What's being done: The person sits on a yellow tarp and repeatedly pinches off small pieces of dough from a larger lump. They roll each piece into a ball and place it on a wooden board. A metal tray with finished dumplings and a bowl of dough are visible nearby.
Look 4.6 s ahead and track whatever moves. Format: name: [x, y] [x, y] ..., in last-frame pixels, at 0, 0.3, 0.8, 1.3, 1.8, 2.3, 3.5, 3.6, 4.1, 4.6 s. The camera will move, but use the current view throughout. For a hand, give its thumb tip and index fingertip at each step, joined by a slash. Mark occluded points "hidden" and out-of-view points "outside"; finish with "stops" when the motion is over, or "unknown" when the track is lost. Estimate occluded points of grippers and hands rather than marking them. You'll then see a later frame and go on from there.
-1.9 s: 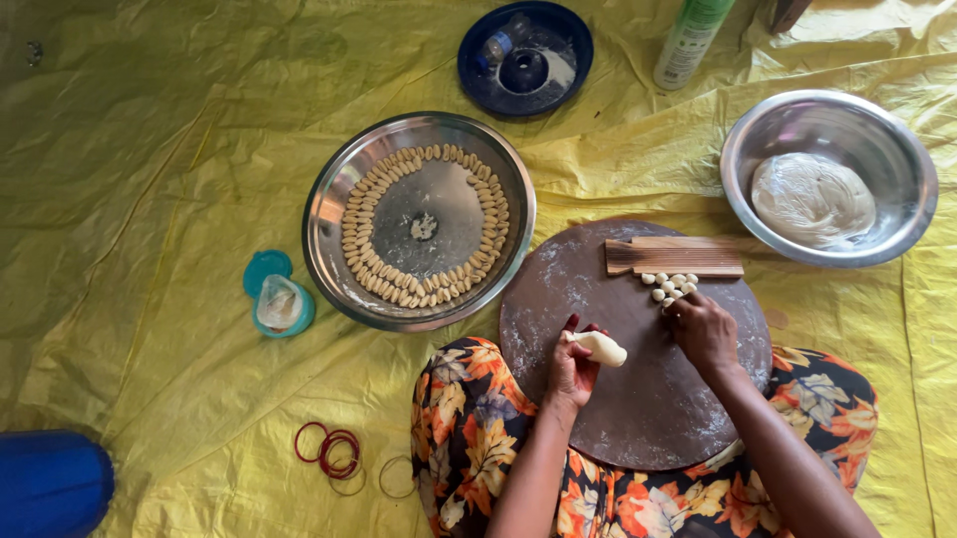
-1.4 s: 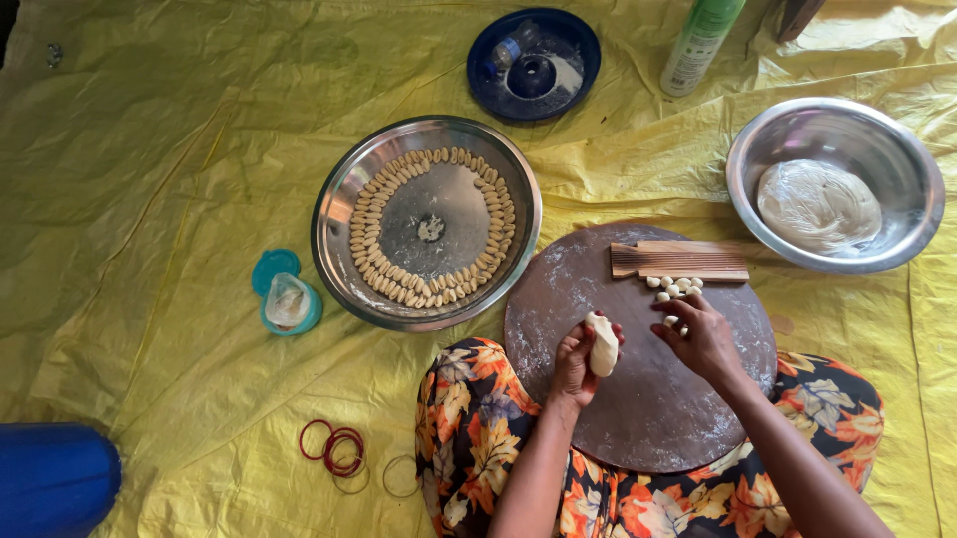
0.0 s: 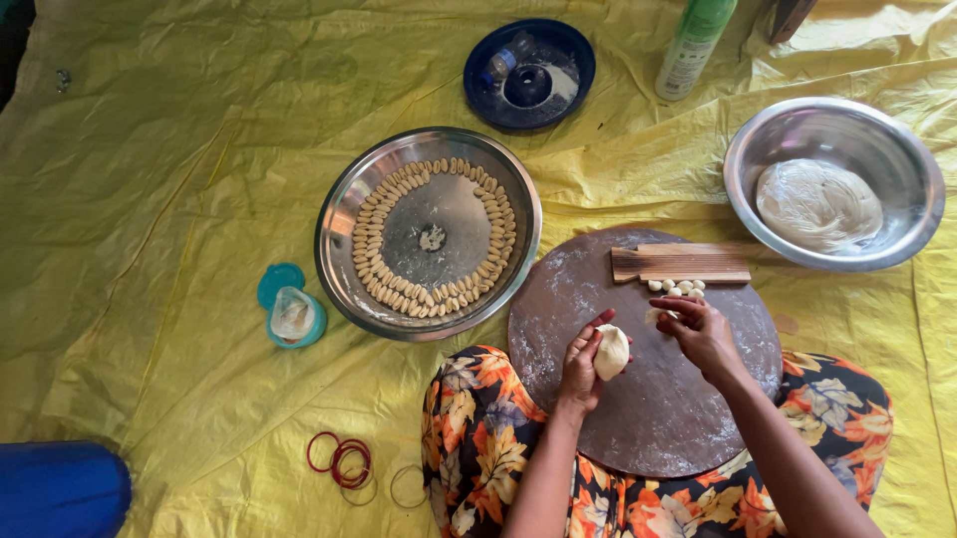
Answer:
hand-sized dough lump: [610, 353] [603, 368] [602, 363] [608, 365] [602, 356] [601, 358] [600, 365] [602, 363] [612, 372] [621, 380]
small dough ball: [662, 317] [645, 325] [624, 329] [625, 334] [627, 338] [616, 333] [607, 323] [609, 322] hidden hidden
left hand: [600, 330]/[611, 309] [606, 331]/[604, 334] [615, 333]/[611, 332] [617, 334]/[615, 325] [626, 343]/[623, 336] [613, 335]/[611, 336] [605, 330]/[606, 322] [604, 330]/[607, 320] [625, 343]/[627, 342] [629, 342]/[637, 344]
right hand: [662, 319]/[655, 301] [651, 322]/[656, 297] [637, 324]/[639, 311] [627, 343]/[624, 324] [637, 337]/[634, 328] [621, 339]/[625, 332] [620, 344]/[612, 330] [620, 351]/[612, 331] [631, 359]/[613, 344] [639, 353]/[637, 343]

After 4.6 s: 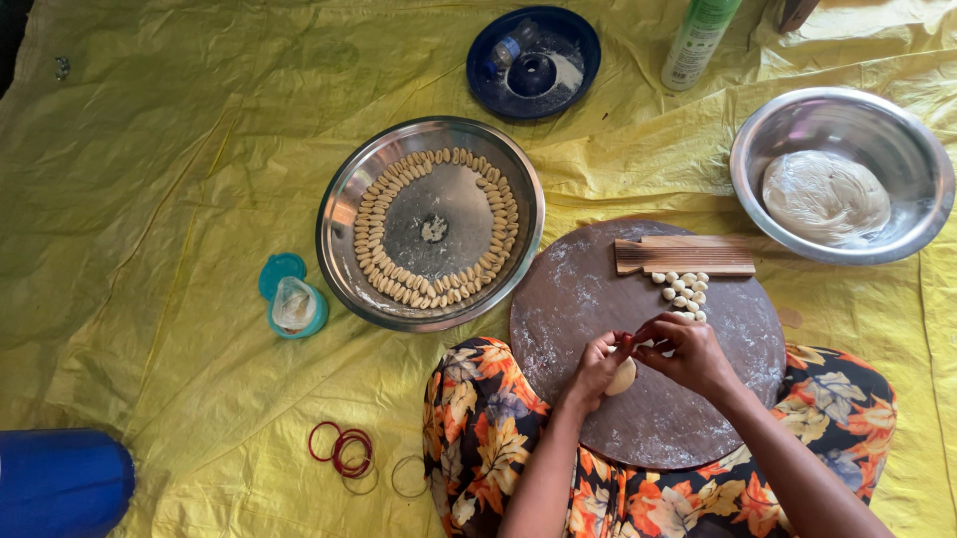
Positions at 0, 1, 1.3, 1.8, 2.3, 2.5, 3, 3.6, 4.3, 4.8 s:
small dough ball: hidden [646, 354] [636, 341] [649, 356] [644, 354] [644, 355] [644, 353] [635, 355] [631, 357] [683, 342]
left hand: [629, 338]/[636, 340] [646, 362]/[644, 354] [632, 344]/[634, 350] [644, 361]/[636, 358] [633, 352]/[634, 353] [640, 358]/[640, 355] [634, 355]/[641, 363] [635, 348]/[638, 351] [637, 361]/[630, 356] [615, 335]/[616, 324]
right hand: [639, 349]/[637, 338] [658, 349]/[654, 354] [651, 369]/[646, 322] [647, 339]/[655, 356] [643, 360]/[640, 350] [649, 348]/[650, 358] [641, 372]/[635, 341] [641, 362]/[638, 342] [646, 361]/[645, 357] [678, 343]/[676, 319]

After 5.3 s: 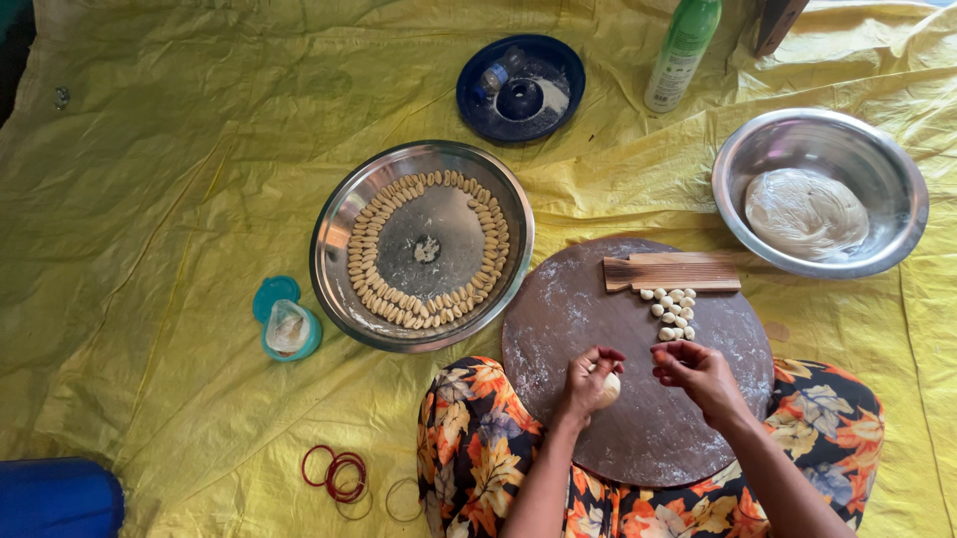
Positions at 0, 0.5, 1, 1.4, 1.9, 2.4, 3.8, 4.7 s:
small dough ball: [661, 359] [648, 359] [634, 359] [633, 362] [643, 371] hidden [663, 336] [649, 324]
left hand: [614, 356]/[622, 358] [634, 369]/[631, 368] [621, 361]/[621, 348] [631, 369]/[631, 364] [642, 378]/[641, 376] [637, 375]/[638, 376] [611, 356]/[607, 348] [604, 358]/[603, 341]
right hand: [659, 356]/[653, 347] [636, 376]/[629, 359] [642, 370]/[638, 346] [638, 368]/[630, 351] [649, 367]/[648, 367] [637, 388]/[628, 366] [664, 328]/[661, 314] [615, 369]/[607, 348]

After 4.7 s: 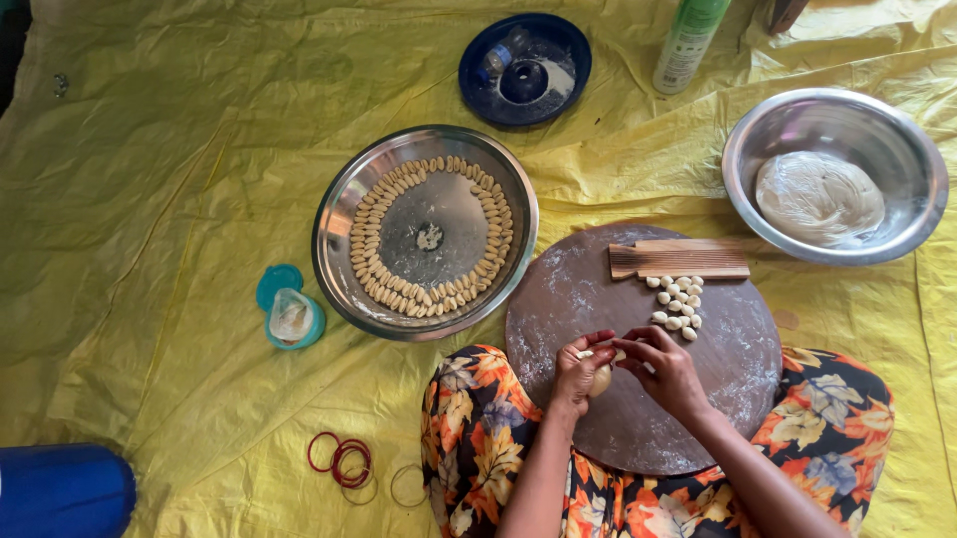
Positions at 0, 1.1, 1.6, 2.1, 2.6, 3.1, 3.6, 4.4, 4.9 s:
small dough ball: hidden hidden hidden hidden [634, 362] [618, 350] [626, 358] [613, 348] [615, 351]
left hand: [612, 351]/[611, 334] [580, 355]/[570, 307] [608, 348]/[570, 303] [556, 342]/[557, 301] [607, 341]/[607, 324] [617, 350]/[616, 352] [620, 362]/[622, 360] [612, 354]/[611, 348] [611, 350]/[609, 346]
right hand: [623, 363]/[615, 342] [606, 392]/[606, 367] [614, 348]/[616, 355] [627, 344]/[618, 351] [646, 367]/[633, 362] [625, 360]/[628, 353] [630, 367]/[623, 344] [626, 355]/[623, 349] [621, 359]/[615, 340]

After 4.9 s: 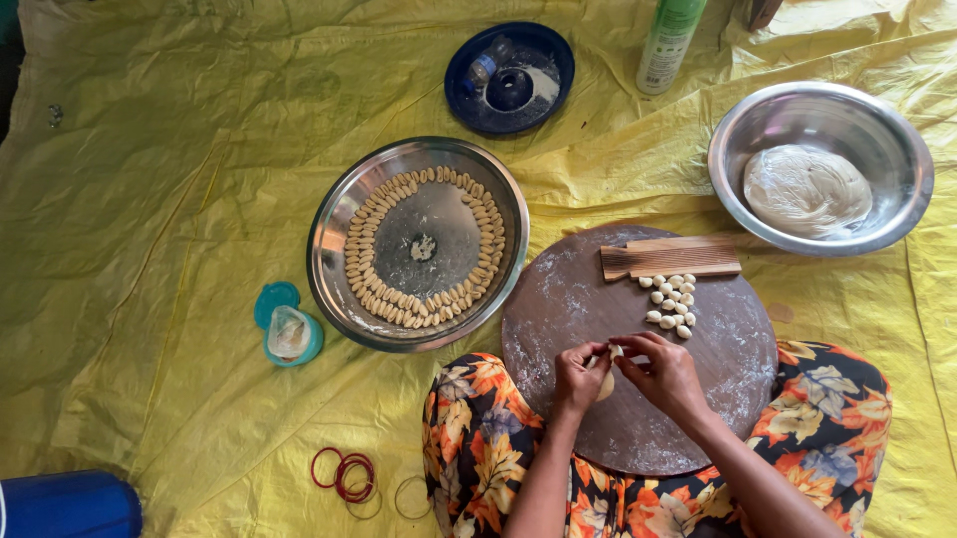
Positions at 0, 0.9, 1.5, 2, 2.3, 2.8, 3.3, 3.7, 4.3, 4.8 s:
small dough ball: [616, 351] [624, 364] [616, 359] [617, 356] [627, 358] [626, 357] [625, 356] [656, 344] [693, 329] [688, 337]
left hand: [612, 350]/[610, 346] [615, 360]/[615, 359] [608, 356]/[607, 354] [627, 361]/[620, 358] [621, 358]/[624, 359] [630, 360]/[623, 359] [622, 362]/[621, 360] [630, 365]/[615, 371] [606, 352]/[613, 340] [614, 351]/[628, 363]
right hand: [621, 359]/[614, 340] [626, 377]/[613, 358] [621, 374]/[603, 351] [632, 352]/[628, 359] [632, 374]/[627, 334] [629, 353]/[639, 354] [628, 374]/[616, 347] [630, 362]/[635, 365] [707, 330]/[692, 315] [639, 371]/[638, 354]

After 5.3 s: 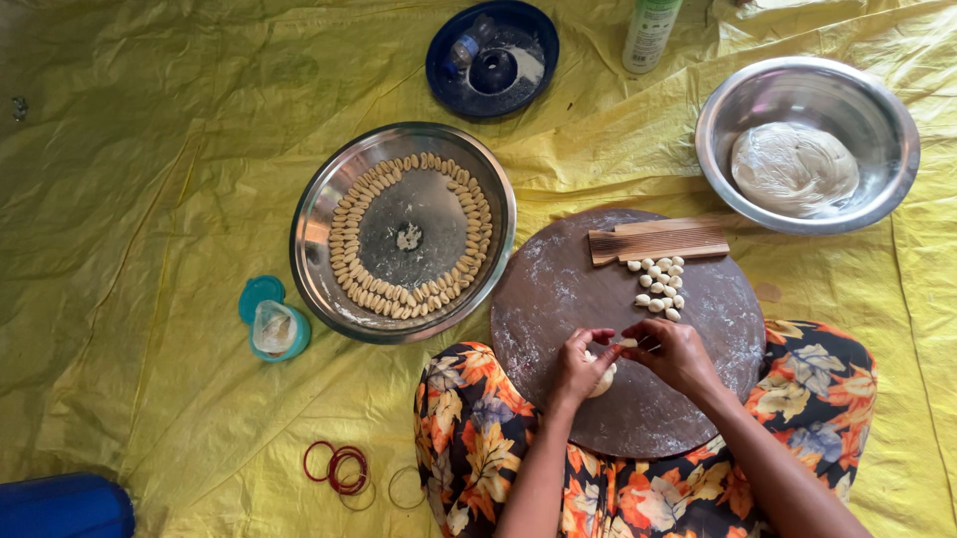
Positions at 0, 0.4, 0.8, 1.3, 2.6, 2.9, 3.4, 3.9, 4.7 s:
hand-sized dough lump: [601, 378] [603, 380] [605, 382] [612, 374] [597, 358] [574, 357] hidden hidden [566, 371]
small dough piece: [627, 342] [642, 338] [627, 347] [644, 379] hidden hidden hidden hidden hidden
left hand: [621, 348]/[611, 336] [615, 366]/[606, 358] [622, 348]/[613, 351] [617, 345]/[611, 348] [562, 325]/[588, 316] [548, 320]/[590, 308] [534, 329]/[579, 302] [528, 330]/[585, 304] [548, 338]/[543, 313]
right hand: [626, 351]/[627, 333] [637, 344]/[634, 328] [627, 354]/[619, 339] [642, 387]/[647, 378] [617, 341]/[612, 332] [577, 371]/[582, 339] [576, 287]/[596, 258] [547, 277]/[585, 239] [689, 291]/[721, 259]

